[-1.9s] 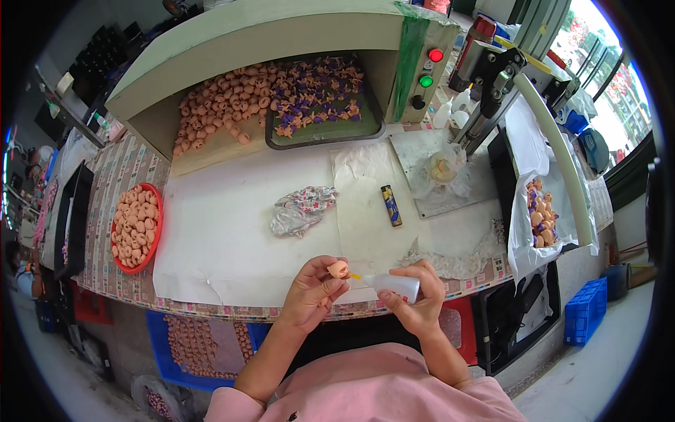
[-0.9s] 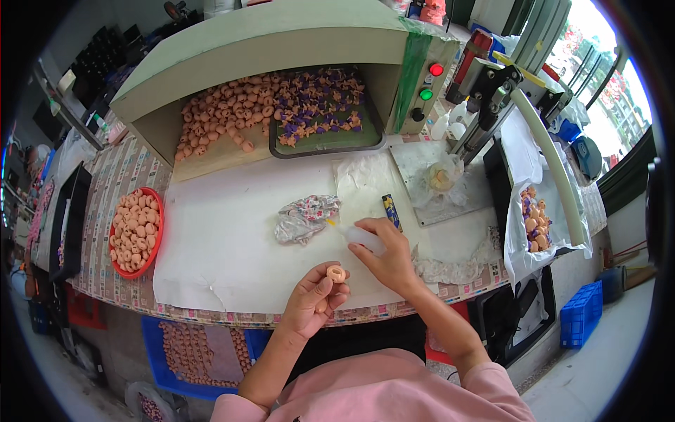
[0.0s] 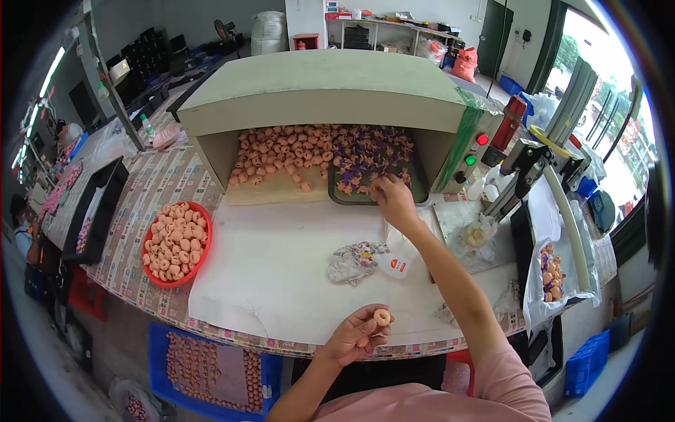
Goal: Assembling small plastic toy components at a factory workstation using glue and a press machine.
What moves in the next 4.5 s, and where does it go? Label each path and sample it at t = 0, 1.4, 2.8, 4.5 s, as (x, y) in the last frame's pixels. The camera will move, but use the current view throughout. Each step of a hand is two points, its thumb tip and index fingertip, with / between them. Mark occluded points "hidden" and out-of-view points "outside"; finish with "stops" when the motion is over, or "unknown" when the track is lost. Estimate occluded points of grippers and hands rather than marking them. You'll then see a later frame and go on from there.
long cream press lever: (564, 211) (564, 211) (594, 201) (561, 149)
peach doll head: (382, 316) (441, 339) (442, 337) (503, 246)
purple and peach doll body: (376, 188) (452, 338) (445, 328) (503, 241)
left hand: (371, 321)/(383, 308) (438, 338)/(439, 336) (439, 336)/(443, 331) (507, 243)/(499, 237)
right hand: (376, 195)/(375, 193) (456, 342)/(455, 331) (560, 218)/(564, 208) (551, 299)/(552, 293)

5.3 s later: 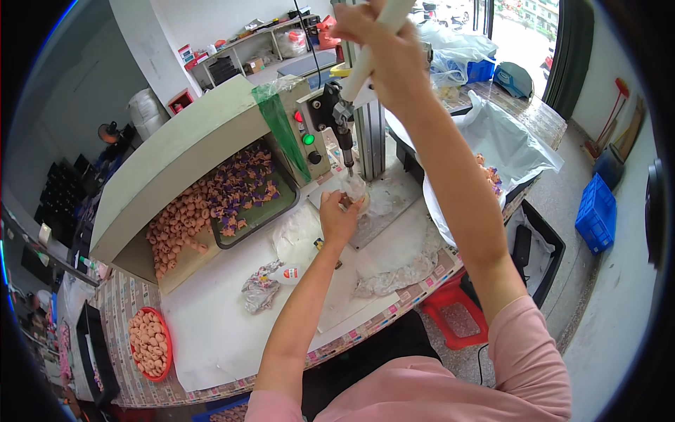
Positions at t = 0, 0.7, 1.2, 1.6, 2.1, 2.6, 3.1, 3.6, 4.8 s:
white glue bottle with yellow tip: (288, 274) (288, 274) (320, 290) (347, 303) (345, 305) (342, 306) (348, 311) (349, 309) (282, 278)
long cream press lever: (378, 42) (395, 131) stops
peach doll head: hidden (294, 320) (262, 325) (271, 321) (272, 320) (273, 320) (274, 319) (276, 320) (233, 334)
left hand: (356, 205)/(347, 195) (295, 323)/(295, 310) (254, 328)/(261, 314) (263, 325)/(271, 312) (261, 322)/(275, 312) (264, 323)/(277, 313) (269, 326)/(272, 311) (273, 327)/(272, 312) (222, 335)/(231, 325)
right hand: (346, 14)/(347, 4) (284, 276)/(278, 255) (279, 310)/(281, 290) (289, 323)/(301, 304) unknown

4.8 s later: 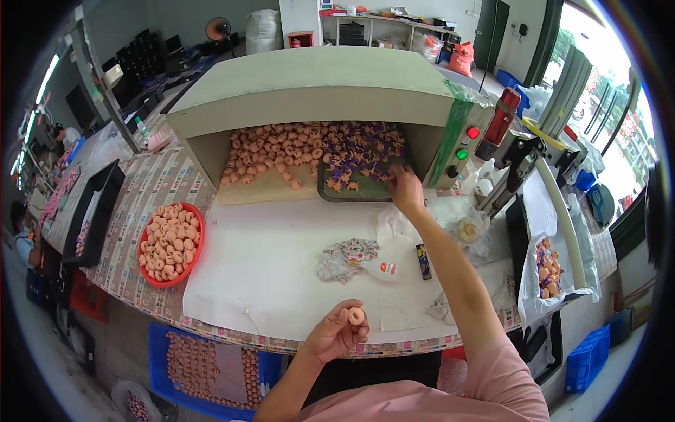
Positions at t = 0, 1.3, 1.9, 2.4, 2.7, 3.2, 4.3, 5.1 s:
long cream press lever: (563, 216) (563, 216) (563, 216) (563, 216) (563, 216) (563, 216) (563, 216) (593, 161)
peach doll head: hidden hidden hidden (493, 244) (493, 244) (532, 252) hidden hidden
purple and peach doll body: hidden hidden hidden (495, 239) (495, 239) (532, 246) hidden hidden
peach doll head: (356, 315) (385, 326) (394, 331) (409, 331) (405, 330) (421, 329) (499, 241) (495, 237)
purple and peach doll body: hidden (394, 325) (402, 328) (405, 321) (399, 319) (408, 319) (491, 235) hidden
left hand: (342, 311)/(359, 304) (379, 329)/(382, 321) (389, 333)/(389, 327) (399, 330)/(401, 322) (394, 330)/(398, 319) (406, 330)/(407, 319) (492, 245)/(492, 232) (438, 245)/(439, 229)
right hand: (391, 178)/(394, 173) (394, 330)/(394, 320) (401, 335)/(400, 325) (574, 147)/(574, 131) (546, 191)/(545, 185) (522, 255)/(529, 241) (573, 188)/(587, 174) (611, 157)/(608, 140)

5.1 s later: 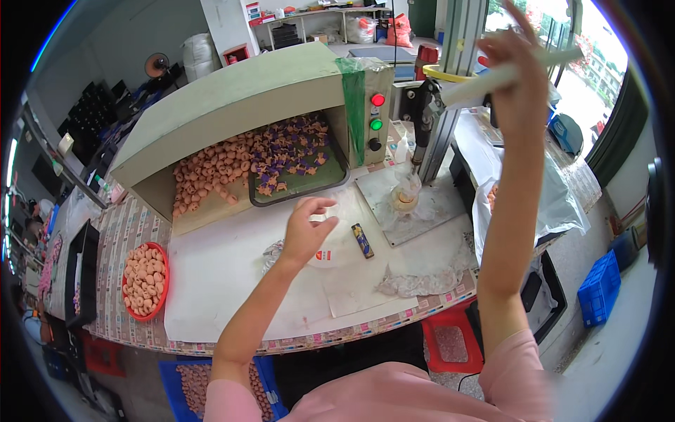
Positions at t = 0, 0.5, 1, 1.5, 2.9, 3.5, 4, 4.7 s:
white glue bottle with yellow tip: (322, 256) (322, 256) (322, 256) (322, 256) (322, 256) (319, 264) (368, 303) (368, 308)
long cream press lever: (506, 74) (480, 153) stops
peach doll head: hidden hidden hidden hidden hidden (257, 292) (291, 295) (309, 289)
handful of peach doll heads: hidden hidden hidden hidden (227, 239) (258, 308) (284, 314) (292, 310)
cluster of peach doll heads: hidden hidden hidden (231, 164) (236, 222) (238, 229) stops
left hand: (336, 221)/(335, 204) (221, 200)/(204, 185) (238, 133)/(229, 133) (235, 153)/(229, 142) (236, 241)/(236, 231) (250, 295)/(259, 281) (286, 292)/(293, 281) (299, 294)/(311, 284)
right hand: (501, 46)/(494, 29) (465, 229)/(477, 199) (343, 279)/(343, 261) (346, 276)/(342, 262) (352, 328)/(347, 322) (304, 271)/(302, 251) (332, 314)/(342, 290) (332, 316)/(349, 297)

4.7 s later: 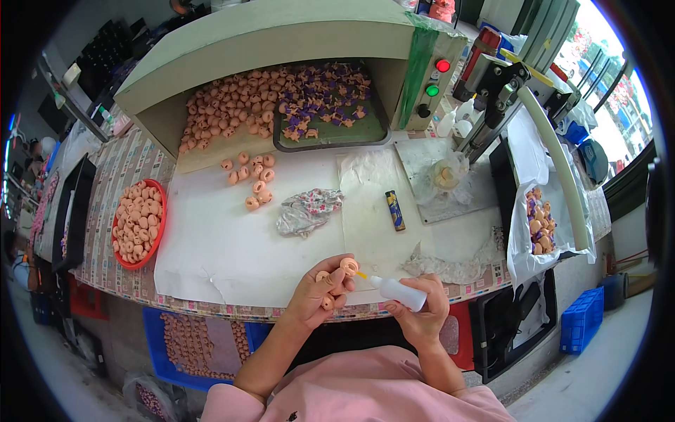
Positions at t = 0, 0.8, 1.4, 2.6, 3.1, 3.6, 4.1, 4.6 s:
white glue bottle with yellow tip: (402, 293) (405, 293) (401, 297) (359, 229) stops
peach doll head: (349, 266) (350, 267) (354, 267) (320, 274) (320, 275) (347, 272) (369, 290) (376, 302)
purple and peach doll body: hidden hidden hidden hidden (308, 118) (366, 272) (384, 291) (390, 303)
handful of peach doll heads: (325, 289) (325, 288) (329, 289) (300, 295) (300, 297) (327, 292) (344, 292) (350, 303)
left hand: (339, 271)/(350, 259) (342, 273)/(351, 260) (348, 276)/(353, 257) (305, 279)/(324, 264) (306, 282)/(327, 269) (332, 273)/(351, 263) (364, 293)/(367, 285) (369, 301)/(376, 296)
right hand: (381, 306)/(405, 284) (386, 302)/(409, 282) (387, 304)/(408, 286) (327, 168)/(325, 156) (305, 124)/(310, 117) (369, 282)/(367, 262) (394, 297)/(389, 285) (398, 308)/(394, 296)

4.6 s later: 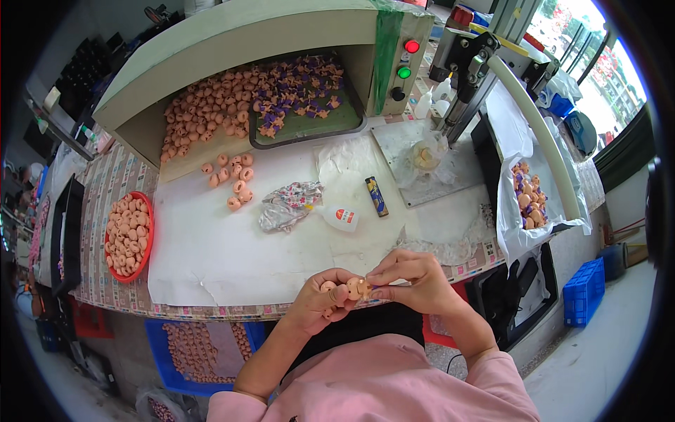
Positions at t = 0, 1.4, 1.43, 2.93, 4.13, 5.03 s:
white glue bottle with yellow tip: (340, 217) (340, 217) (340, 217) (340, 217) (340, 217) (388, 272)
long cream press lever: (542, 129) (475, 1) (542, 126) stops
peach doll head: (355, 288) (373, 289) (366, 289) (453, 160) hidden hidden
purple and peach doll body: (368, 288) (373, 273) (365, 272) (448, 154) hidden hidden
handful of peach doll heads: (328, 291) (349, 308) (344, 308) hidden (323, 274) (312, 279)
left hand: (346, 288)/(356, 282) (363, 291)/(372, 282) (359, 291)/(368, 283) (453, 165)/(449, 150) (313, 252)/(337, 244) (311, 267)/(314, 250)
right hand: (378, 293)/(371, 280) (537, 22)/(530, 8) (536, 27)/(529, 15) (541, 147)/(547, 131) (352, 222)/(356, 197) (365, 290)/(387, 268)

